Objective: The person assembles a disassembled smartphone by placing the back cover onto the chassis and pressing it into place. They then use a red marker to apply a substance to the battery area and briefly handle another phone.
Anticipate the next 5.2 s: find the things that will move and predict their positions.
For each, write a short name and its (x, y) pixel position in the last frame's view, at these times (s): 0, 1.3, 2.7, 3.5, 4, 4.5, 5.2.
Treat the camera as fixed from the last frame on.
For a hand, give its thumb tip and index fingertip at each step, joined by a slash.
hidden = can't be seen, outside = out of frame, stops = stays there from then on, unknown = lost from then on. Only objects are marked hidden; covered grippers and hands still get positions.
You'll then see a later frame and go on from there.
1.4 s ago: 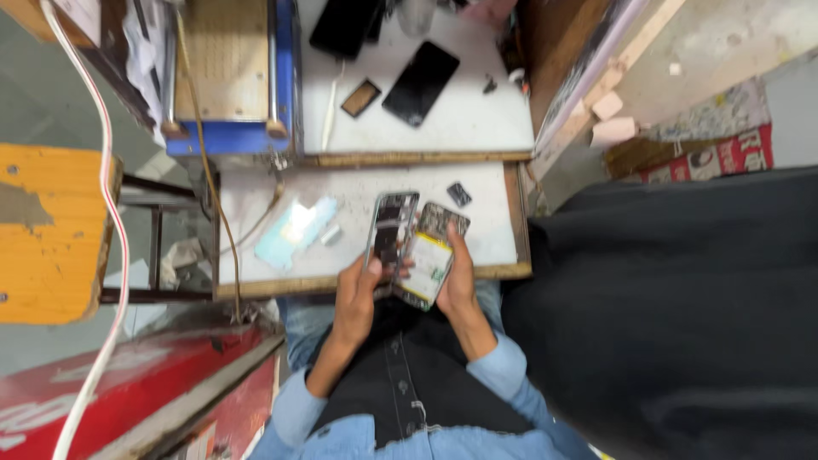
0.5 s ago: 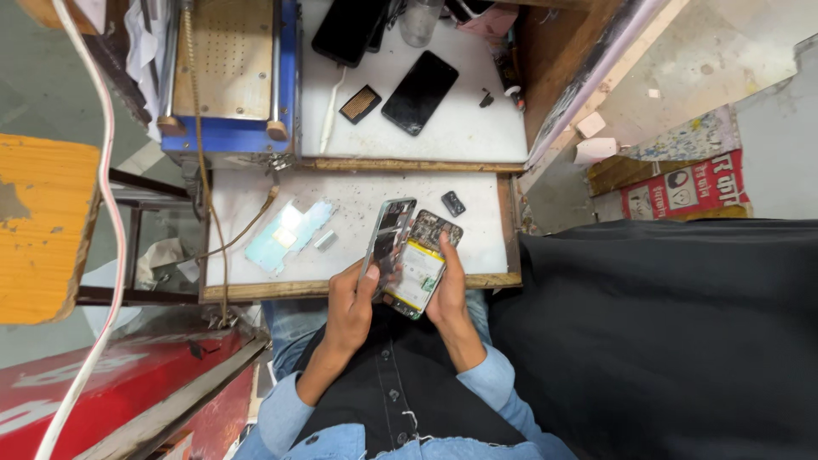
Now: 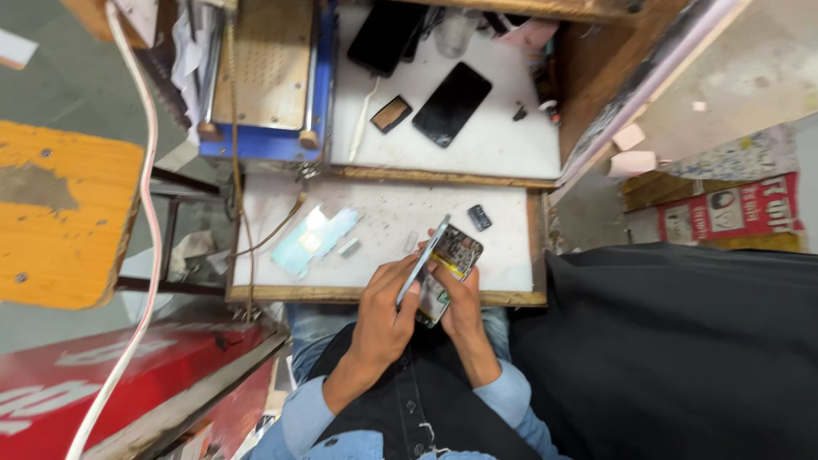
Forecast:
smartphone chassis with battery: (447, 270) (464, 249) (463, 253) (465, 256) (465, 259) (469, 256) (456, 260)
gray phone back housing frame: (423, 259) (435, 247) (428, 252) (431, 256) (432, 259) (437, 261) (456, 260)
left hand: (413, 283)/(420, 260) (427, 280)/(429, 250) (419, 282)/(423, 256) (423, 287)/(428, 261) (423, 290)/(426, 262) (422, 292)/(402, 247) (450, 309)/(421, 252)
right hand: (433, 266)/(433, 238) (440, 243)/(443, 227) (441, 244)/(442, 232) (444, 246)/(444, 236) (443, 251)/(444, 237) (453, 248)/(451, 233) (511, 248)/(458, 219)

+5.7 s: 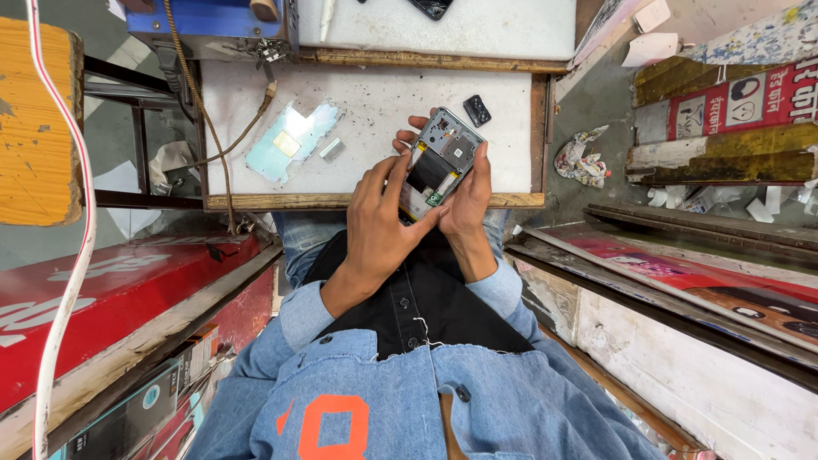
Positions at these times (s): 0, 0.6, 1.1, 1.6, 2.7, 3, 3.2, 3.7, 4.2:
smartphone chassis with battery: (438, 162) (438, 163) (459, 160) (463, 151) (431, 149) (436, 154) (423, 159) (416, 181) (419, 183)
gray phone back housing frame: (438, 162) (438, 163) (459, 160) (463, 151) (431, 149) (436, 154) (423, 159) (416, 181) (419, 178)
left hand: (440, 211)/(404, 155) (445, 210)/(406, 152) (419, 185)/(422, 161) (403, 180)/(422, 173) (376, 166)/(385, 156) (379, 165)/(387, 154) (365, 145)/(380, 146) (370, 155)/(371, 178) (410, 183)/(405, 172)
right hand: (493, 144)/(435, 112) (496, 145)/(448, 105) (488, 131)/(477, 102) (492, 126)/(487, 97) (496, 127)/(477, 127) (501, 127)/(485, 134) (487, 132)/(472, 136) (449, 150)/(449, 157) (443, 173)/(454, 169)

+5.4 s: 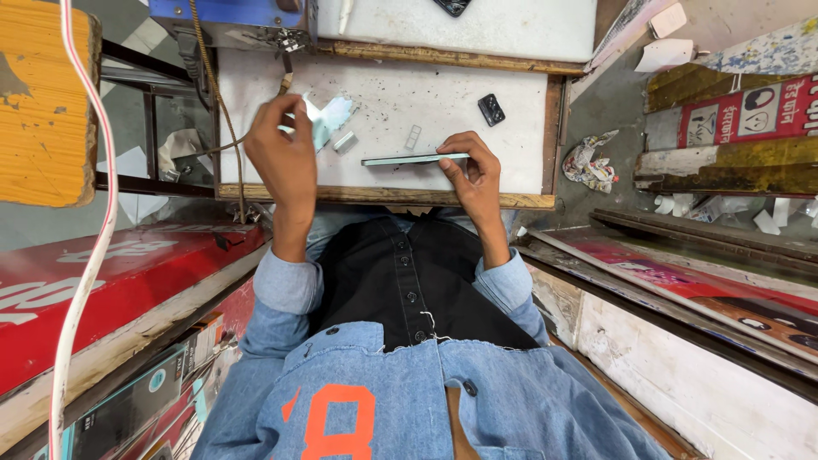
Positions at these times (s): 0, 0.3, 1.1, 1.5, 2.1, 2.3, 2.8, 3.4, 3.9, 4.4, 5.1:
smartphone chassis with battery: (415, 160) (398, 147) (410, 138) (404, 127) (396, 119) (390, 119) (391, 120) (379, 122) (378, 120) (385, 118) (377, 118)
gray phone back housing frame: (415, 160) (398, 147) (410, 138) (404, 127) (396, 119) (390, 119) (391, 120) (379, 123) (378, 121) (385, 118) (377, 119)
left hand: (302, 106)/(300, 98) (286, 60)/(272, 47) (400, 144)/(401, 135) (390, 137)/(395, 127) (384, 126)/(388, 115) (382, 117)/(383, 109) (383, 114)/(384, 112) (385, 114)/(386, 112) (386, 113)/(387, 111) (379, 106)/(381, 106) (283, 33)/(283, 37)
right hand: (436, 160)/(439, 151) (418, 148)/(422, 141) (416, 142)/(419, 134) (407, 132)/(410, 124) (400, 122)/(403, 116) (398, 124)/(399, 115) (396, 123)/(398, 114) (392, 122)/(395, 116) stops

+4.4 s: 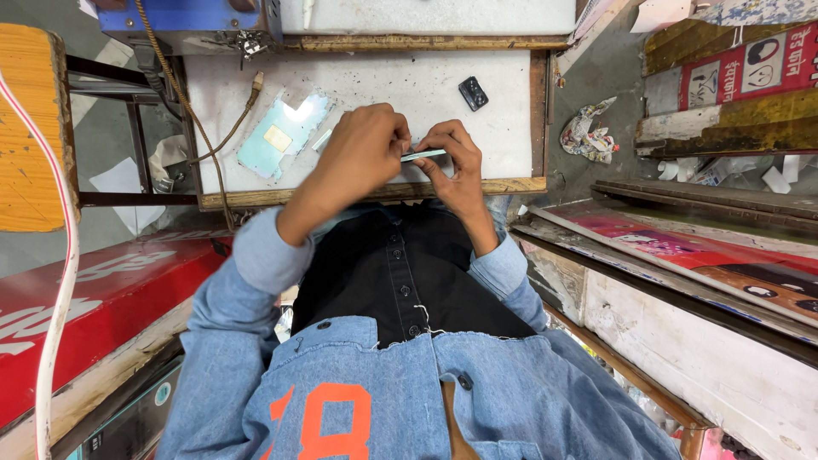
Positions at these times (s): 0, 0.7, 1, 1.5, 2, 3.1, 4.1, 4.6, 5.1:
smartphone chassis with battery: (408, 157) (395, 157) (394, 159) (400, 154) (403, 152) (395, 151) (394, 153) (393, 145) (383, 130)
gray phone back housing frame: (408, 157) (395, 159) (394, 160) (400, 154) (403, 153) (395, 151) (394, 153) (393, 145) (383, 130)
left hand: (399, 143)/(402, 141) (244, 47)/(246, 53) (266, 74)/(253, 67) (401, 158)/(397, 150) (383, 161)/(384, 152) (398, 156)/(391, 151) (343, 160)/(353, 143) (338, 155)/(342, 135) (322, 132)/(330, 102)
right hand: (411, 160)/(418, 148) (411, 158)/(420, 150) (409, 158)/(418, 150) (414, 150)/(418, 145) (436, 145)/(433, 140) (410, 146)/(415, 142) (446, 150)/(438, 137) (450, 145)/(442, 128) (438, 149)/(439, 113)

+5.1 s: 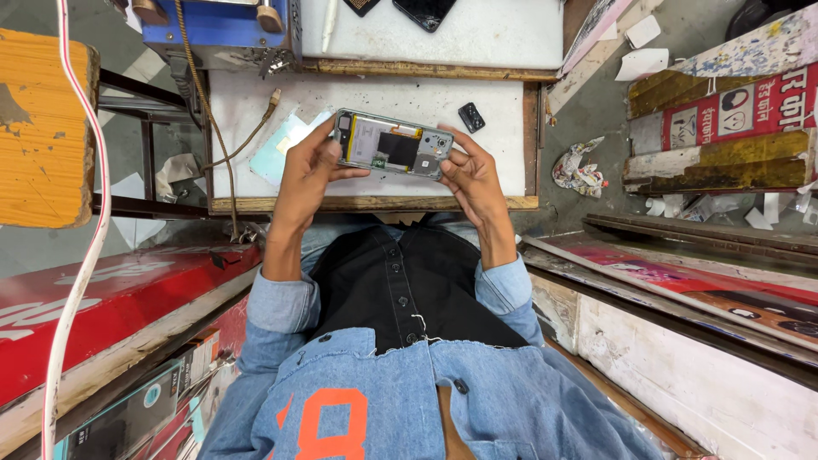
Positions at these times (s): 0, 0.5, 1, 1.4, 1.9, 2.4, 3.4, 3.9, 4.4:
smartphone chassis with battery: (391, 144) (387, 137) (407, 187) (421, 164) (447, 150) (469, 151) (474, 138) (432, 149) (450, 148)
gray phone back housing frame: (391, 144) (387, 137) (407, 187) (421, 164) (447, 150) (471, 153) (470, 165) (432, 149) (450, 148)
left hand: (336, 143)/(343, 118) (341, 150)/(355, 137) (392, 164)/(391, 157) (405, 162)/(404, 154) (428, 176)/(423, 166) (433, 190)/(426, 175) (431, 174)/(427, 158) (418, 160)/(408, 151) (446, 169)/(437, 152)
right hand: (441, 165)/(442, 132) (433, 171)/(430, 143) (421, 135)/(412, 136) (459, 126)/(449, 131) (442, 134)/(478, 97) (479, 127)/(510, 103) (516, 104)/(484, 106) (467, 112)/(446, 103) (487, 109)/(458, 127)

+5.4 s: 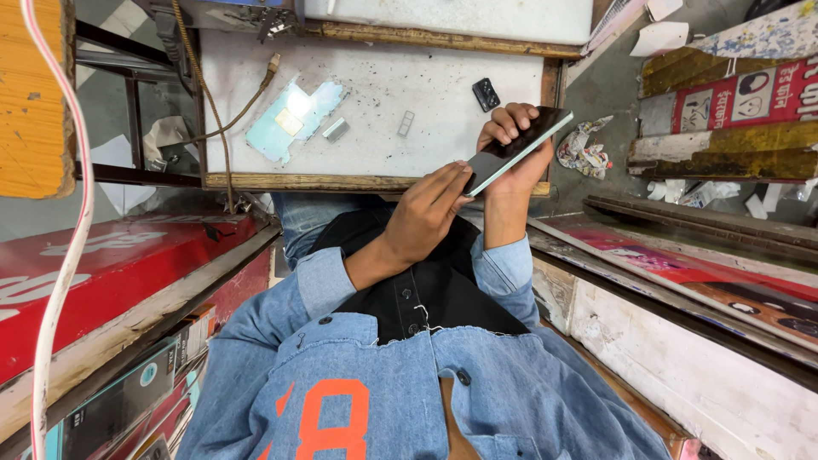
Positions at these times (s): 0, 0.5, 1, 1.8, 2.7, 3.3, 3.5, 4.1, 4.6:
smartphone chassis with battery: (516, 149) (491, 126) (553, 84) (513, 82) (409, 155) (407, 148) stops
gray phone back housing frame: (520, 155) (491, 126) (553, 84) (513, 82) (419, 156) (407, 148) stops
small SIM card tray: (405, 124) (405, 124) (440, 99) (471, 57) stops
left hand: (468, 198)/(466, 167) (408, 137)/(397, 130) (425, 103)/(422, 100) (385, 148)/(378, 149) (419, 121)/(441, 66) (394, 148)/(398, 113) (344, 101)/(350, 71) (336, 75)/(338, 42) (194, 161)/(206, 160)
right hand: (544, 112)/(534, 117) (535, 127)/(526, 102) (561, 137)/(575, 106) (544, 127)/(557, 99) (437, 159)/(441, 129) (468, 140)/(474, 121) (477, 131)/(480, 118) (473, 151)/(476, 142) (564, 136)/(558, 147)

